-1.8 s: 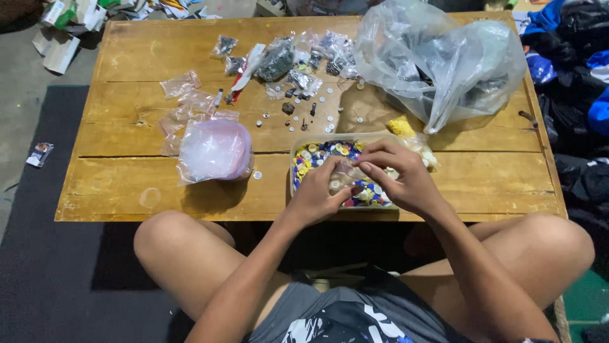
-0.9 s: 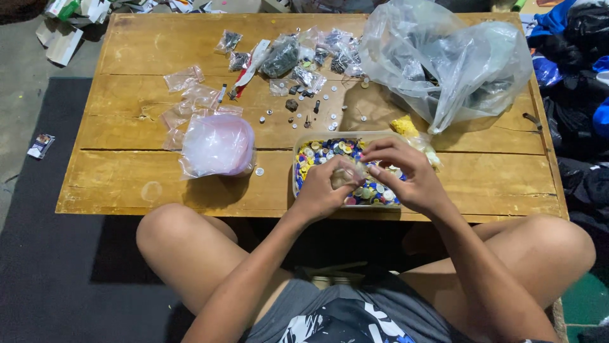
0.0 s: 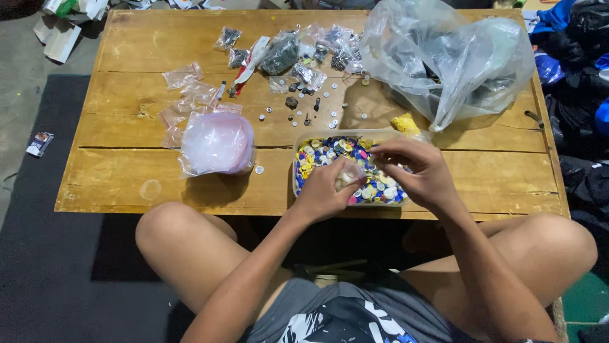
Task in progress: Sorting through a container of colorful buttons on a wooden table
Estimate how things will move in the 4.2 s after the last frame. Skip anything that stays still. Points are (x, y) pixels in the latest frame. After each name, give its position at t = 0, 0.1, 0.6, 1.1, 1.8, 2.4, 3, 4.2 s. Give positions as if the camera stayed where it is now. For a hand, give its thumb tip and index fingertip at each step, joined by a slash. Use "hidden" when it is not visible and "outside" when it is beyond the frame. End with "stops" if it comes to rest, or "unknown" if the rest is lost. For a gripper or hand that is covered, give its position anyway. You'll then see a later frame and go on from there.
left hand: (361, 188)/(356, 173) (357, 189)/(355, 176) (358, 192)/(357, 169) (346, 189)/(353, 171) (353, 179)/(348, 170) (355, 181)/(351, 173) (355, 184)/(351, 175) (355, 193)/(354, 176)
right hand: (379, 165)/(373, 152) (373, 172)/(368, 162) (359, 175)/(351, 174) (356, 183)/(348, 159) (377, 188)/(375, 177) (369, 179)/(368, 178) (370, 177)/(366, 174) (374, 168)/(369, 160)

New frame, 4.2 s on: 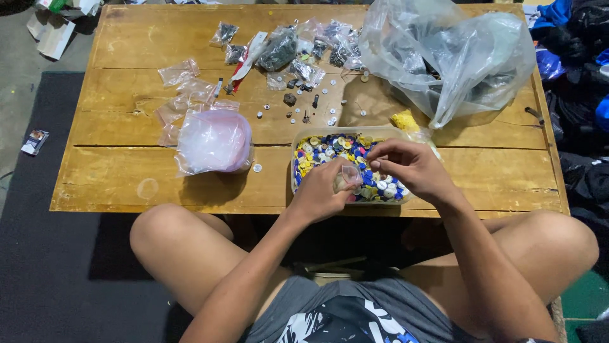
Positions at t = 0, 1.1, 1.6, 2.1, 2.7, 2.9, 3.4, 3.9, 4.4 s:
left hand: (354, 192)/(353, 175) (356, 176)/(354, 174) (360, 176)/(350, 172) (358, 174)/(352, 170) (355, 191)/(355, 172) (359, 186)/(352, 174) (359, 177)/(351, 175) (360, 178)/(351, 175) (357, 191)/(353, 177)
right hand: (374, 167)/(369, 158) (380, 155)/(374, 146) (381, 170)/(375, 164) (370, 160)/(365, 152) (355, 176)/(351, 173) (363, 166)/(356, 164) (383, 180)/(377, 179) (369, 178)/(367, 171) (364, 176)/(355, 167)

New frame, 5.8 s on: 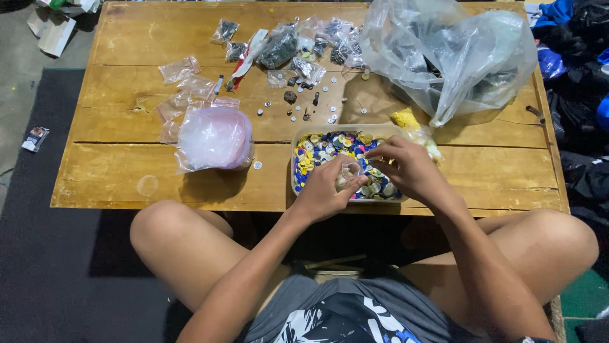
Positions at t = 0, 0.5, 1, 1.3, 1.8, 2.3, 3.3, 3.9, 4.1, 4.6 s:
left hand: (365, 181)/(357, 171) (361, 188)/(357, 172) (352, 190)/(357, 168) (354, 189)/(356, 167) (361, 177)/(360, 156) (355, 179)/(357, 162) (354, 179)/(361, 162) (356, 180)/(363, 161) (360, 190)/(361, 162) (355, 180)/(353, 167)
right hand: (375, 163)/(368, 157) (370, 172)/(358, 158) (357, 185)/(351, 178) (356, 180)/(350, 172) (368, 168)/(361, 161) (363, 173)/(355, 165) (365, 170)/(360, 161) (364, 173)/(357, 161) (360, 175)/(355, 168) (387, 177)/(380, 163)

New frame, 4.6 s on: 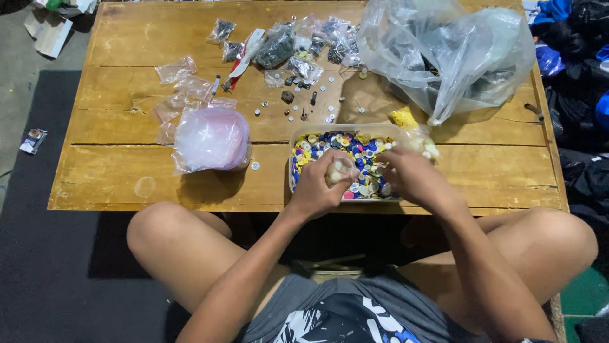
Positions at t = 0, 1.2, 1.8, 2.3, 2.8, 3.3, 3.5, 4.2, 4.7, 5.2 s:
left hand: (354, 180)/(351, 167) (361, 179)/(354, 165) (360, 184)/(355, 166) (359, 185)/(354, 166) (356, 187)/(354, 166) (350, 169)/(349, 165) (355, 174)/(350, 166) (354, 174)/(349, 161) (355, 190)/(349, 167) (344, 179)/(347, 154)
right hand: (385, 176)/(379, 162) (368, 182)/(365, 177) (373, 170)/(364, 164) (374, 163)/(366, 155) (361, 176)/(349, 175) (388, 153)/(383, 141) (378, 160)/(374, 153) (368, 160)/(363, 150) (357, 171)/(351, 165) (373, 151)/(368, 140)

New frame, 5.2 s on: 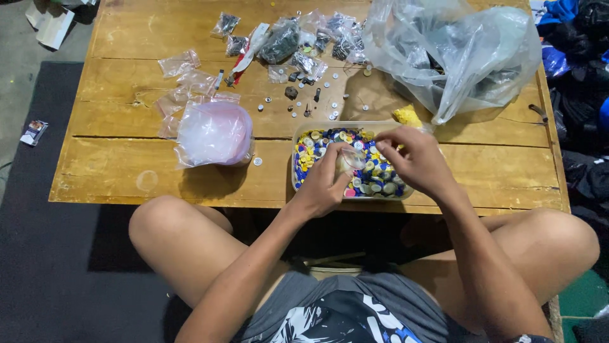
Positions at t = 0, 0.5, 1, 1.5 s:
left hand: (349, 176)/(353, 151) (352, 166)/(346, 143) (351, 165)/(348, 146) (363, 179)/(359, 158)
right hand: (379, 148)/(374, 137) (381, 168)/(379, 164) (368, 169)/(363, 167) (366, 165)/(363, 157)

